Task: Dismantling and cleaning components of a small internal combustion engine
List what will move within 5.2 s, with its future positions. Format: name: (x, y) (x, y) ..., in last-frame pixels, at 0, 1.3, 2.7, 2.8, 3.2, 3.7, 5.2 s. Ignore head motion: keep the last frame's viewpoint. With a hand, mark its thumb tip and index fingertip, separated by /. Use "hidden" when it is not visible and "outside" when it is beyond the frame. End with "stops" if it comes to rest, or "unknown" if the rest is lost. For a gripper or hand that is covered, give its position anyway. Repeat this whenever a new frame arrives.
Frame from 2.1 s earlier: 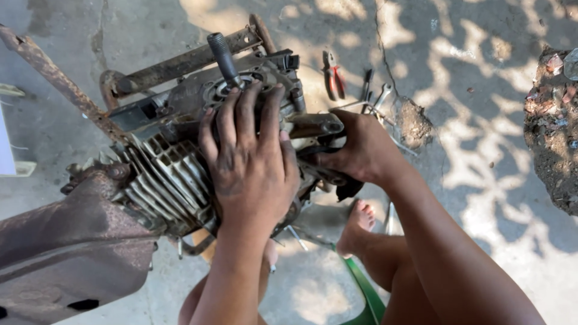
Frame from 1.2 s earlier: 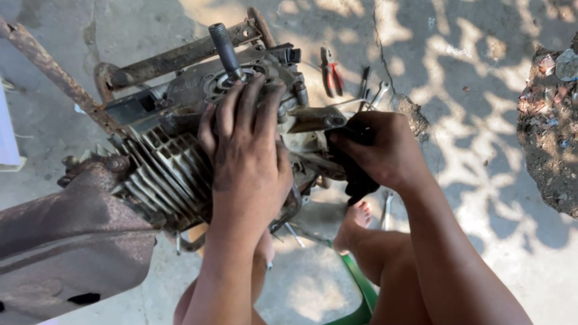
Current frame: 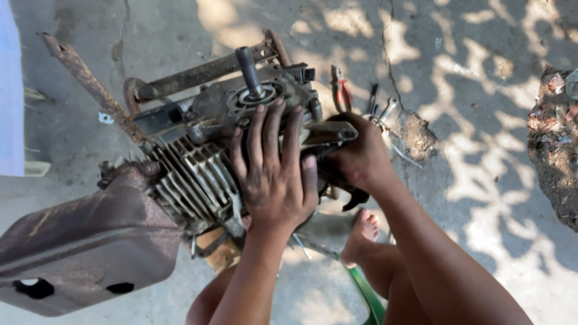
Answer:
black cleaning rag: (343, 181) (346, 171) (334, 155) (330, 157) stops
right hand: (325, 157)/(325, 127) (328, 145)/(321, 134) (319, 158)/(321, 133) (337, 152)/(332, 128) (331, 147)/(326, 130) (337, 148)/(325, 130) (332, 148)/(326, 128)

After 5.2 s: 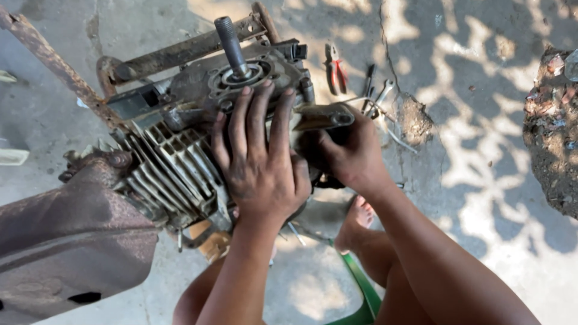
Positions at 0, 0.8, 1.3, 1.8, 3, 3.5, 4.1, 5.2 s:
black cleaning rag: (316, 149) (315, 154) (313, 153) (316, 152) (315, 154) (313, 153) (359, 141) (355, 177)
left hand: (299, 153)/(287, 90) (296, 158)/(285, 94) (297, 156)/(282, 93) (298, 155)/(285, 93) (299, 152)/(286, 94) (298, 150)/(285, 92) (298, 150)/(288, 89) (318, 153)/(335, 138)
right hand: (320, 140)/(314, 118) (326, 140)/(316, 124) (323, 143)/(320, 129) (325, 140)/(315, 126) (322, 149)/(310, 130) (323, 142)/(309, 120) (364, 96)/(353, 113) (328, 153)/(332, 149)

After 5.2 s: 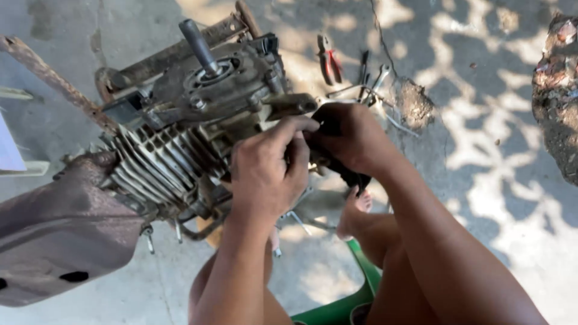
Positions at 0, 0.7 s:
left hand: (296, 140)/(311, 124) (273, 132)/(286, 124)
right hand: (313, 141)/(316, 136) (313, 152)/(331, 142)

